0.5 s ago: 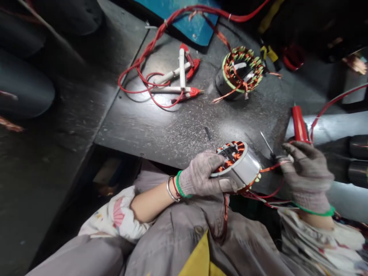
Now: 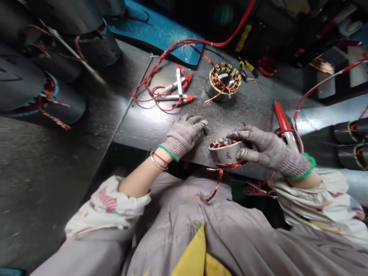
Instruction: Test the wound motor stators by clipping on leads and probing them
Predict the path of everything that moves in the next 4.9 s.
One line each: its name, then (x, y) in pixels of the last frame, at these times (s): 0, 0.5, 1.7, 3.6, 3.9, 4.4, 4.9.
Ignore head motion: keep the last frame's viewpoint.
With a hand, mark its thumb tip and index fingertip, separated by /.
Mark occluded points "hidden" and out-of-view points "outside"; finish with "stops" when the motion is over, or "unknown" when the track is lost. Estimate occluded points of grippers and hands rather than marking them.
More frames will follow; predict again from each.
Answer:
copper-wound motor stator: (228, 152) (242, 144) (269, 141) (242, 149) (231, 148) (214, 140) (211, 140)
black-handled screwdriver: hidden hidden (280, 146) (264, 150) (264, 150) (273, 150) (232, 146)
left hand: (202, 133)/(206, 126) (179, 155)/(180, 140) (248, 153)/(250, 125) (236, 155)/(236, 135) (236, 150)/(231, 133) (196, 129)/(196, 120) (189, 131)/(191, 121)
right hand: (234, 152)/(227, 137) (252, 139)/(257, 129) (288, 159)/(281, 156) unknown

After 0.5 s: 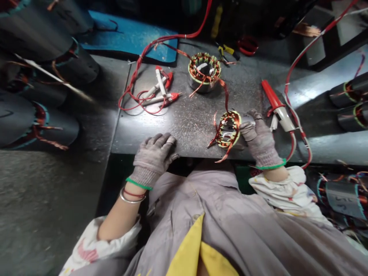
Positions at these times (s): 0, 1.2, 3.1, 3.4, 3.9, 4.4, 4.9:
copper-wound motor stator: (232, 130) (253, 120) (233, 134) (223, 135) (205, 131) (201, 132) (197, 129)
black-handled screwdriver: hidden (269, 123) (257, 131) (257, 131) (260, 128) (224, 134) (222, 140)
left hand: (176, 153)/(173, 139) (234, 136)/(231, 109) (225, 141)/(223, 122) (224, 136)/(218, 121) (184, 124)/(183, 115) (177, 128)/(179, 118) (178, 127)/(182, 120)
right hand: (239, 122)/(245, 111) (275, 134)/(268, 132) unknown

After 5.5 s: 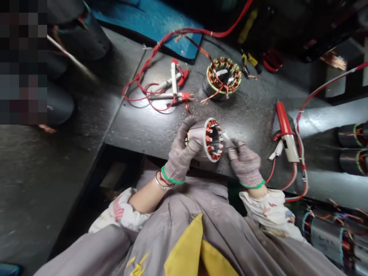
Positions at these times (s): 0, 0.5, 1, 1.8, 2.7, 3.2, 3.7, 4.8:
copper-wound motor stator: (207, 140) (225, 148) (226, 148) (222, 142) (221, 147) (250, 53) (235, 91) (235, 91)
black-handled screwdriver: (233, 143) (256, 135) (265, 152) (265, 152) (265, 152) (263, 146) (262, 141) (257, 89)
large red and white test probe: (286, 132) (286, 132) (286, 132) (286, 132) (286, 132) (286, 132) (286, 132) (278, 133)
red and white ground clip of the probe: (277, 147) (277, 147) (277, 147) (277, 147) (277, 147) hidden hidden (271, 154)
left hand: (202, 142)/(199, 122) (243, 163)/(243, 146) unknown
right hand: (232, 148)/(234, 141) (260, 136)/(262, 127) (225, 151)/(221, 147) (220, 155)/(216, 144) (209, 166)/(212, 157) (226, 87)/(236, 81) (257, 142)/(261, 132) (267, 146)/(275, 146)

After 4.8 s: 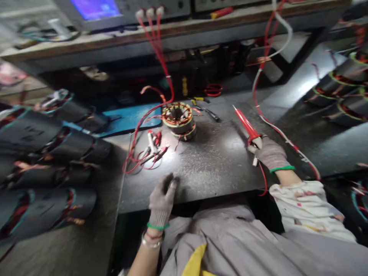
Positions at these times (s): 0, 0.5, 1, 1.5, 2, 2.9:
large red and white test probe: (250, 130) (252, 131) (206, 175) (224, 175) (226, 179) (233, 172)
red and white ground clip of the probe: (254, 151) (252, 151) (206, 194) (159, 200) (169, 179) (165, 168)
left hand: (174, 179)/(171, 175) (186, 148)/(186, 149) (202, 199)/(206, 189) (152, 184)/(173, 182) (176, 187)/(169, 180) (169, 168)/(168, 165)
right hand: (249, 146)/(258, 141) (248, 151)/(253, 150) (209, 201)/(212, 192) (242, 195)/(240, 175) (249, 189)/(243, 172) (253, 185)/(246, 168)

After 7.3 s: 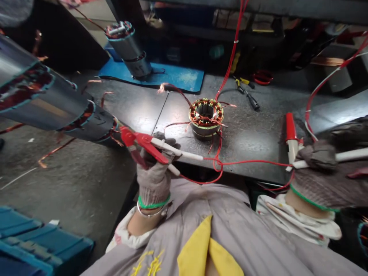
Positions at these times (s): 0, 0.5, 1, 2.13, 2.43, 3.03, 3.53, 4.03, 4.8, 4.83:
red and white test clip: (144, 140) (203, 136) (185, 157) (156, 148) (149, 146) (159, 100) (156, 97) (156, 97) (160, 106) (160, 121)
red and white test clip: hidden (246, 143) (217, 163) (198, 151) (206, 153) (204, 138) stops
red and white test clip: (164, 151) (230, 130) hidden (206, 160) (212, 147) (236, 137) (232, 116) (231, 117) (237, 131) (237, 137)
left hand: (172, 151)/(155, 138) (228, 156)/(223, 138) (200, 169)/(197, 162) unknown

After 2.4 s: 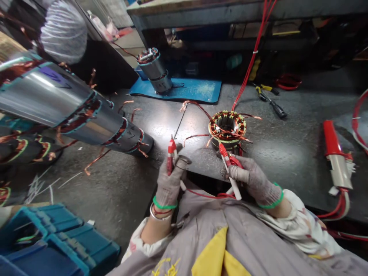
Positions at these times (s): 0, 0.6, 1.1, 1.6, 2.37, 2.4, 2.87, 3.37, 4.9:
red and white test clip: (172, 159) (181, 115) (179, 113) (179, 112) (183, 122) (183, 136) (194, 158) stops
red and white test clip: (229, 169) (226, 152) (226, 152) (226, 152) (226, 152) (226, 152) (221, 153) hidden (241, 173)
red and white test clip: (236, 163) (262, 150) (255, 126) (254, 127) (262, 143) (263, 151) (235, 158) (249, 172) (246, 130)
left hand: (188, 160)/(182, 147) (182, 114)/(187, 118) (179, 113)/(183, 118) (180, 111)/(181, 120) (188, 130)/(190, 132) (191, 137)/(193, 138) (193, 145)/(192, 147) (192, 143)/(192, 145) (191, 148)/(189, 147)
right hand: (222, 170)/(221, 169) (253, 148)/(254, 142) (250, 125)/(250, 127) (250, 125)/(248, 126) (250, 140)/(250, 142) (247, 146)/(248, 146) (220, 158)/(221, 151) (245, 178)/(242, 170) (238, 128)/(233, 128)

